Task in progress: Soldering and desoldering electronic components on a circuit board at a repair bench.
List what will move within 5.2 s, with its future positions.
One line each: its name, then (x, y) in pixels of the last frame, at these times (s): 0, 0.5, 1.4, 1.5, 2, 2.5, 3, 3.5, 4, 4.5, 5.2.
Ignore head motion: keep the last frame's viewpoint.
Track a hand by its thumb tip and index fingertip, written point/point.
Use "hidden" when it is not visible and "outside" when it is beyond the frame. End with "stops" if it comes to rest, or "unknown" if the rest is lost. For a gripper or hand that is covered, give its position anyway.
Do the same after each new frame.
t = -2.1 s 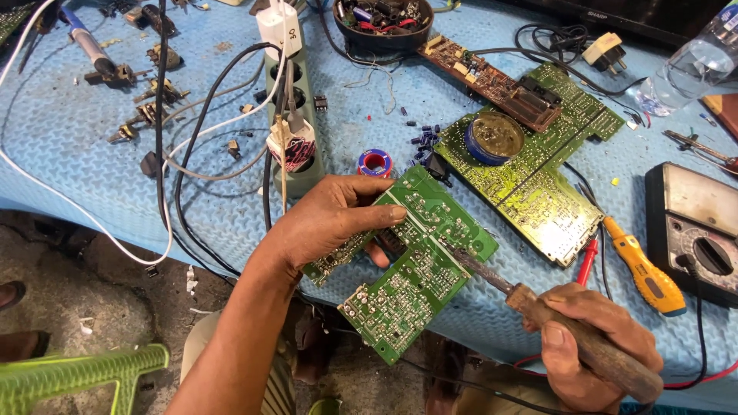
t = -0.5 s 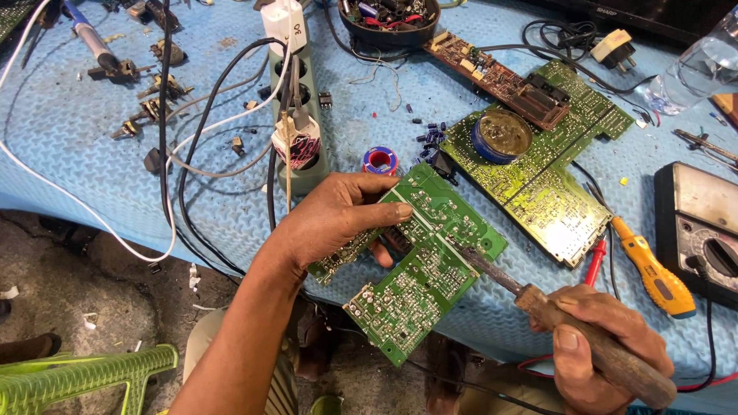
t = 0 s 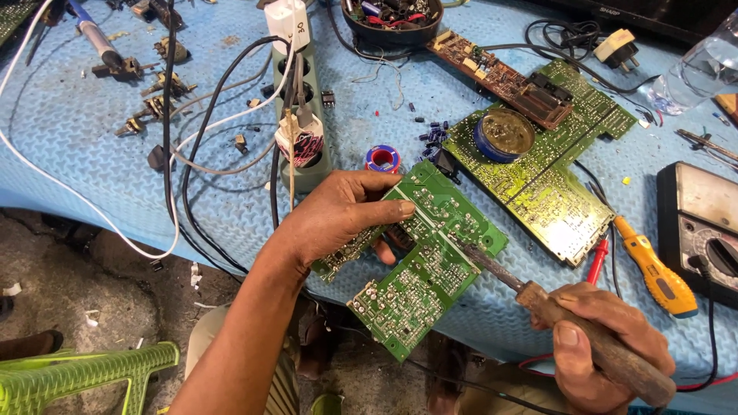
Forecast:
green notched circuit board: (430, 251) (430, 249) (428, 247) (428, 246) (422, 243) (426, 246) (426, 236) (406, 231) (403, 231) (428, 257) (427, 252)
wooden-handled soldering iron: (566, 322) (565, 320) (565, 318) (566, 313) (537, 282) (540, 292) (646, 331) (640, 358) (659, 353) (606, 301) (597, 299)
left hand: (412, 213)/(427, 201) (412, 210)/(425, 201) (413, 212)/(425, 198) (412, 212)/(423, 197) (409, 212)/(424, 197) (411, 211)/(424, 199) (407, 196)/(411, 153) (397, 188)/(411, 161) (398, 189)/(407, 159) (410, 212)/(426, 187) (407, 216)/(415, 177)
right hand: (563, 326)/(569, 301) (564, 322)/(569, 300) (561, 315)/(564, 295) (562, 307)/(564, 288) (508, 268)/(524, 259) (512, 291)/(528, 269) (632, 327)/(654, 302) (650, 371)/(656, 341) (672, 372)/(683, 346) (592, 302)/(618, 291) (594, 300)/(609, 285)

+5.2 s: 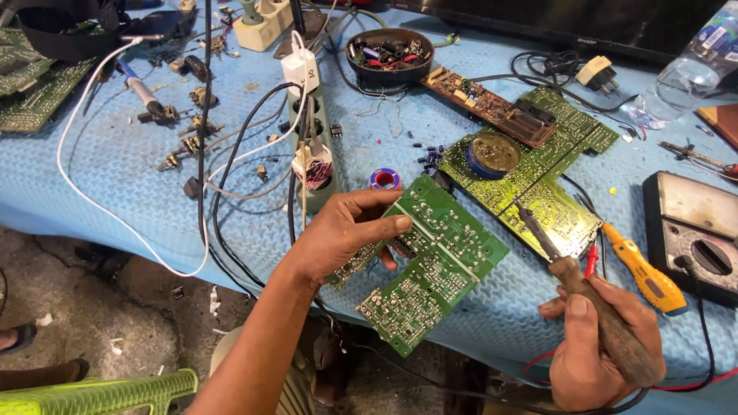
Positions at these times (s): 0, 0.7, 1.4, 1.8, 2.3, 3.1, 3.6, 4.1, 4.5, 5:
green notched circuit board: (426, 258) (426, 256) (358, 228) (355, 214) (356, 205) (336, 200) (320, 203) (323, 193) (331, 188) (332, 193)
wooden-handled soldering iron: (585, 297) (582, 298) (584, 302) (580, 298) (578, 298) (574, 295) (572, 294) stops
left hand: (405, 226)/(413, 194) (401, 214)/(417, 201) (373, 202)/(392, 196) (366, 208)/(393, 192) (365, 205)/(395, 191) (349, 195)/(381, 203) (339, 231)/(370, 197) (340, 215)/(368, 191) (348, 205)/(345, 209) (346, 193)/(382, 179)
right hand: (582, 299)/(596, 284) (577, 299)/(589, 284) (571, 297)/(585, 285) (570, 296)/(583, 283) (563, 294)/(581, 285) (561, 292)/(580, 285) (554, 292)/(580, 287) (552, 291)/(577, 286) stops

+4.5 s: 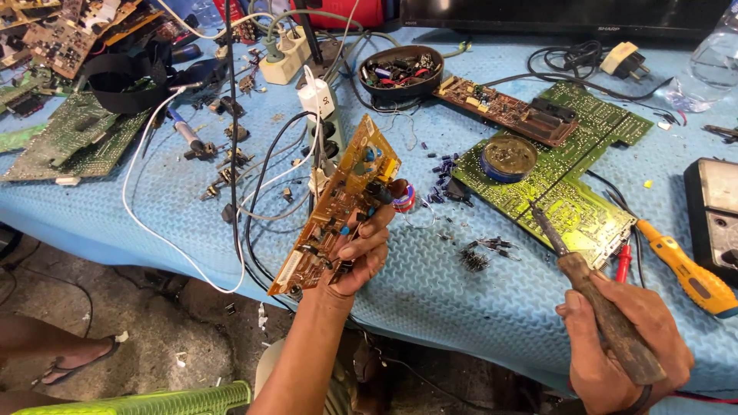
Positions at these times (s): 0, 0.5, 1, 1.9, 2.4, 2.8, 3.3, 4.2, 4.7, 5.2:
green notched circuit board: (343, 205) (343, 211) (336, 194) (337, 203) (334, 202) (329, 203) (327, 200) (326, 197) (360, 212) (410, 229)
left hand: (360, 220)/(357, 224) (355, 210)/(388, 193) (359, 207)/(385, 211) (359, 197)/(388, 196) (351, 207)/(399, 188) (344, 231)/(399, 186) (338, 235)/(392, 189) (339, 230)/(398, 186) (359, 197)/(393, 187) (368, 195)/(377, 197)

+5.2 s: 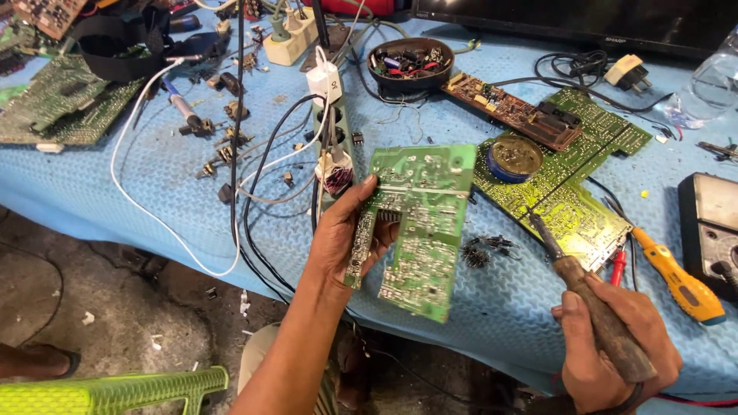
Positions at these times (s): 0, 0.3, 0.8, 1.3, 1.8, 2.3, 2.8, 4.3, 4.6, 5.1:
wooden-handled soldering iron: (587, 295) (586, 298) (592, 297) (593, 299) (607, 330) (518, 359) (499, 354) (498, 346) (500, 345) (497, 351)
left hand: (375, 183)/(384, 186) (372, 182)/(387, 186) (371, 184)/(390, 182) (370, 175)/(389, 169) (374, 180)/(379, 168) (373, 181)/(376, 163) (372, 174)/(394, 150) (375, 175)/(384, 158) stops
right hand: (573, 296)/(593, 287) (574, 296)/(593, 283) (581, 294)/(597, 281) (581, 295)/(600, 282) (602, 337)/(625, 317) (514, 361)/(525, 336) (491, 360)/(504, 339) (498, 354)/(501, 323) (499, 352)/(502, 323) (497, 360)/(503, 329)

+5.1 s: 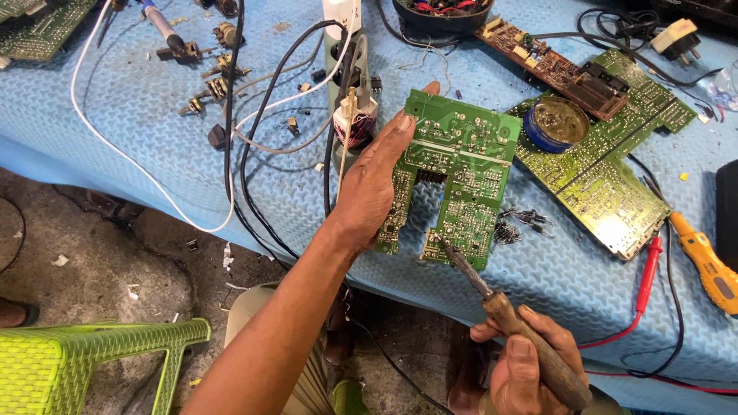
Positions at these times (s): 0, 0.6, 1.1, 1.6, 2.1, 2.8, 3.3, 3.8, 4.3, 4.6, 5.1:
left hand: (408, 130)/(412, 111) (407, 131)/(409, 112) (407, 134)/(408, 110) (408, 130)/(413, 110) (408, 132)/(409, 110) (408, 133)/(412, 112) (408, 134)/(411, 111) (408, 134)/(411, 111) (407, 134)/(413, 111) (408, 132)/(416, 109) (411, 132)/(424, 101)

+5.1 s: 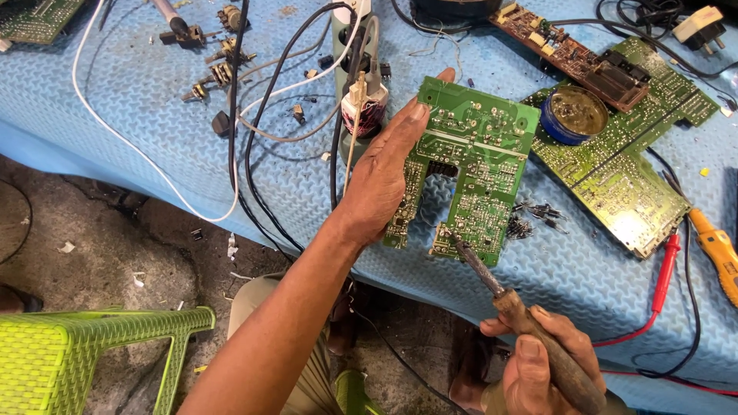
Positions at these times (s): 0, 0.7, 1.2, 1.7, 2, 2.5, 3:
left hand: (423, 120)/(437, 89) (420, 122)/(427, 96) (419, 123)/(423, 101) (420, 123)/(424, 98) stops

